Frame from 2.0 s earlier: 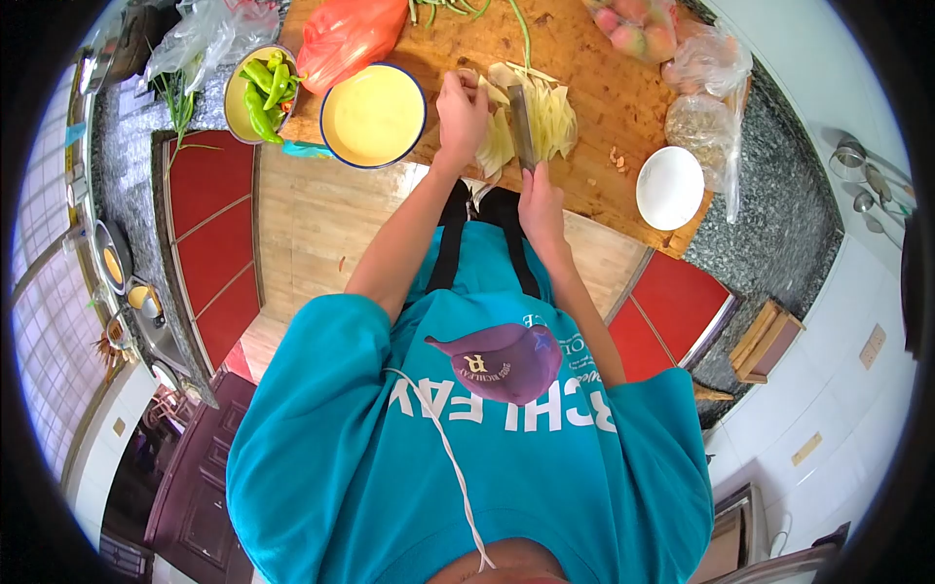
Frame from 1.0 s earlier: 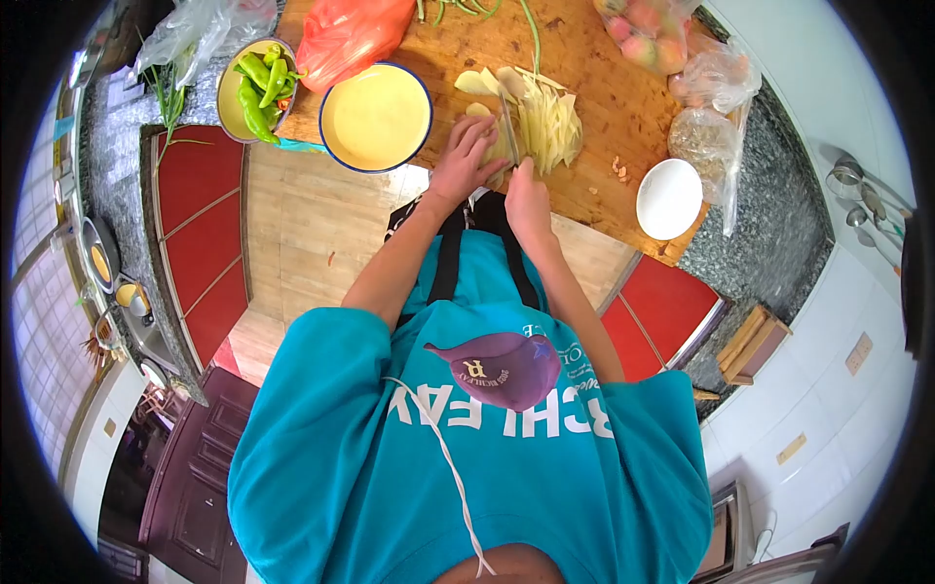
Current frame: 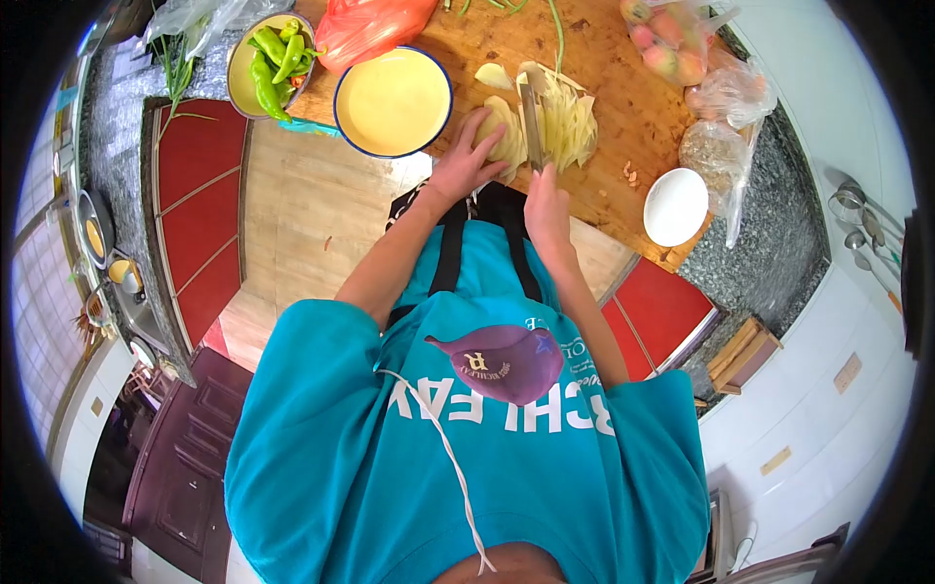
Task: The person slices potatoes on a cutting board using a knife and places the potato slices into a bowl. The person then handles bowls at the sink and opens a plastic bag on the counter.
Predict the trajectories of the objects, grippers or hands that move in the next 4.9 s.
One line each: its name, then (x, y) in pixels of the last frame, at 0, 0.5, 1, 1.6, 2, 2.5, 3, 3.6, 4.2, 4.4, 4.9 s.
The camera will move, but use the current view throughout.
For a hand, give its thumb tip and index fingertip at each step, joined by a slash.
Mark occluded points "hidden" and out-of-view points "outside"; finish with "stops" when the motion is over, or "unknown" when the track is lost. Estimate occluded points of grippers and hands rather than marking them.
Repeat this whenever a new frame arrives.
left hand: (504, 165)/(504, 126) (498, 166)/(492, 126) (517, 177)/(517, 108) (518, 159)/(514, 116) (505, 164)/(511, 129) (506, 166)/(508, 131) (504, 164)/(505, 133) (485, 146)/(470, 122) (501, 144)/(486, 133) (502, 143)/(488, 142) (503, 144)/(491, 142)
right hand: (534, 176)/(541, 173) (532, 177)/(540, 177) (535, 173)/(544, 171) (536, 181)/(543, 179) (527, 182)/(535, 180) (532, 172)/(540, 166) (519, 161)/(527, 154) (529, 179)/(538, 171) (526, 184)/(533, 182) (521, 190)/(531, 173) (525, 184)/(533, 173)

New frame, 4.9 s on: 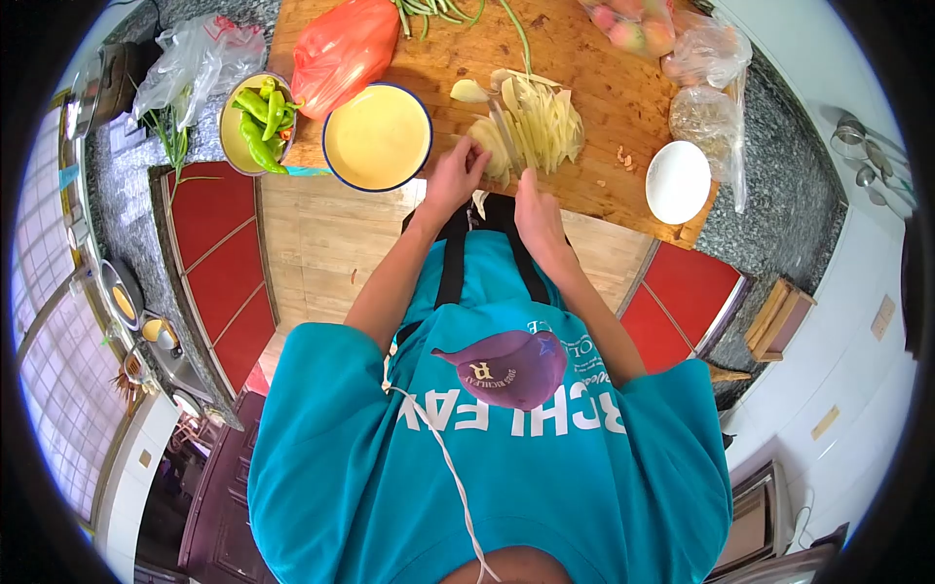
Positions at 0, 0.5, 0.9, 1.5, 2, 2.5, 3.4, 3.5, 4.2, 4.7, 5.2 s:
kitchen knife: (507, 137) (505, 130) (493, 133) (498, 137) (499, 134) (483, 139) (504, 137) (504, 138) (495, 138) (491, 131) (489, 139)
right hand: (519, 190)/(525, 178) (514, 179)/(520, 174) (509, 185)/(514, 175) (514, 189)/(517, 180) (514, 185)/(521, 181) (504, 192)/(508, 175) (520, 182)/(526, 176) (522, 184)/(528, 180) (517, 184)/(522, 177) (508, 175)/(513, 157) (507, 184)/(515, 181)

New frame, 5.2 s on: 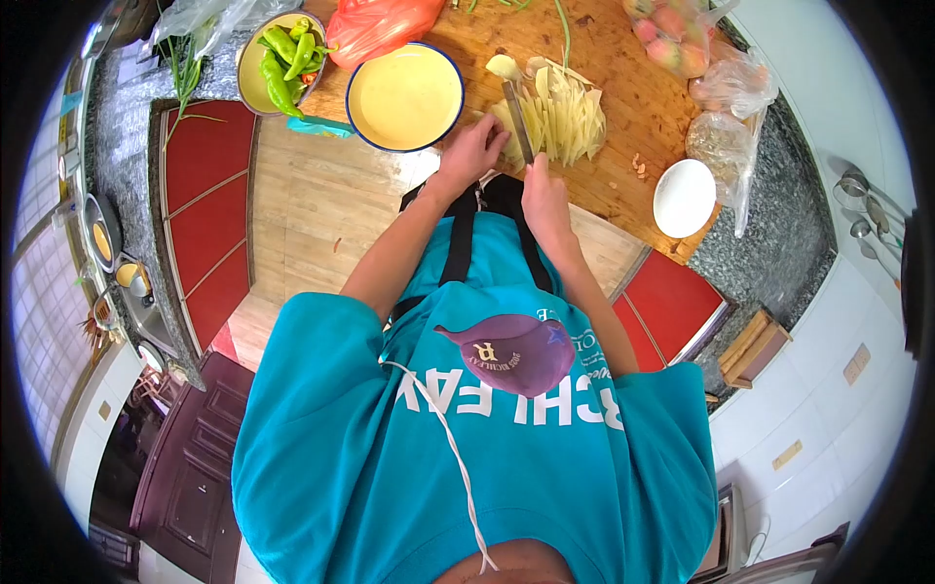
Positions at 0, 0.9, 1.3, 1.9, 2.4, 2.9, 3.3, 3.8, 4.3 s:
kitchen knife: (517, 121) (514, 118) (510, 119) (511, 118) (507, 113) (508, 116) (510, 122) (504, 99) (510, 111)
right hand: (527, 168)/(535, 166) (521, 164)/(530, 158) (519, 170)/(525, 159) (522, 165)/(529, 158) (514, 157)/(523, 147) (518, 162)/(527, 159) (522, 171)/(529, 168) (512, 144)/(522, 139) (515, 166)/(527, 172)

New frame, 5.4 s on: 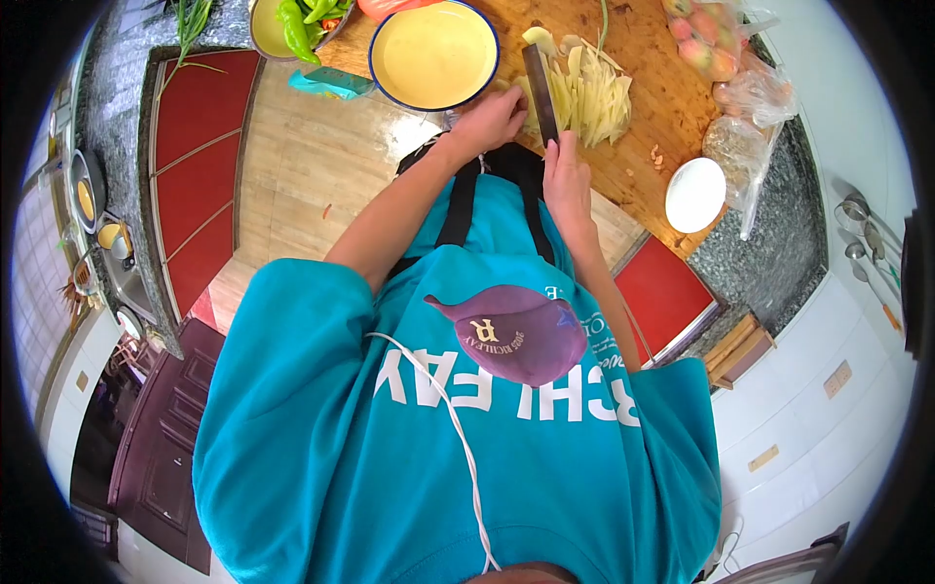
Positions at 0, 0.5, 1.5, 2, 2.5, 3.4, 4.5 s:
kitchen knife: (541, 92) (536, 90) (541, 91) (527, 71) (536, 89) stops
right hand: (550, 145)/(559, 146) (539, 138)/(548, 141) (548, 145)/(554, 147) (533, 122)/(540, 121) (543, 141)/(549, 140) stops

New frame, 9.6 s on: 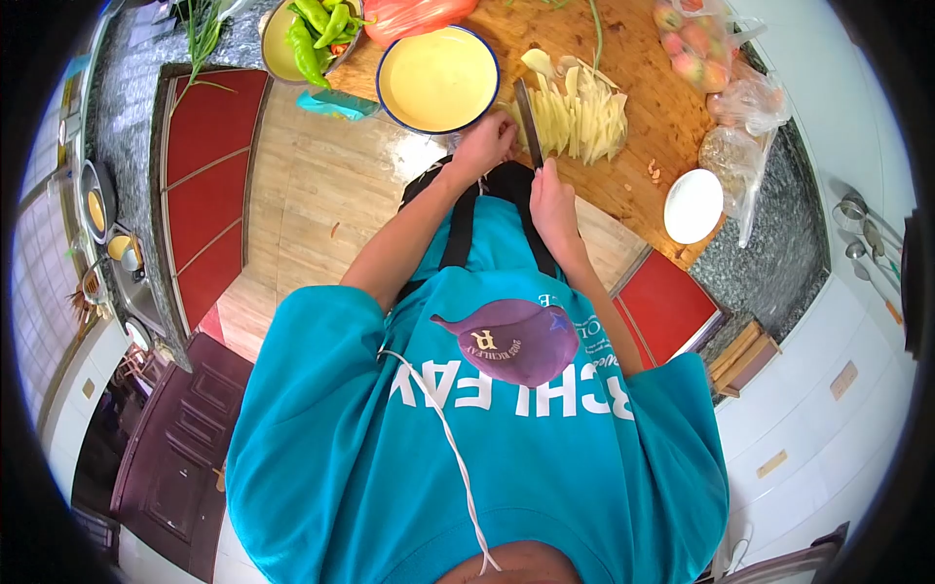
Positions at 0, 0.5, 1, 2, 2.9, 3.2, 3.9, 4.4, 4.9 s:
kitchen knife: (527, 121) (530, 122) (529, 122) (518, 118) (519, 118) (528, 89) (513, 102) (567, 110) (592, 116)
left hand: (518, 129)/(513, 135) (518, 129)/(512, 135) (517, 128)/(510, 133) (504, 126)/(504, 130) (507, 127)/(504, 130) (507, 125)/(503, 128) (505, 125)/(500, 126) (520, 120)/(519, 112) (543, 72)/(527, 57)
right hand: (534, 173)/(542, 172) (536, 173)/(543, 167) (536, 173)/(542, 172) (530, 167)/(537, 167) (522, 165)/(528, 165) (525, 140)/(531, 142) (514, 150)/(522, 142) (558, 159)/(563, 161) (587, 162)/(590, 165)

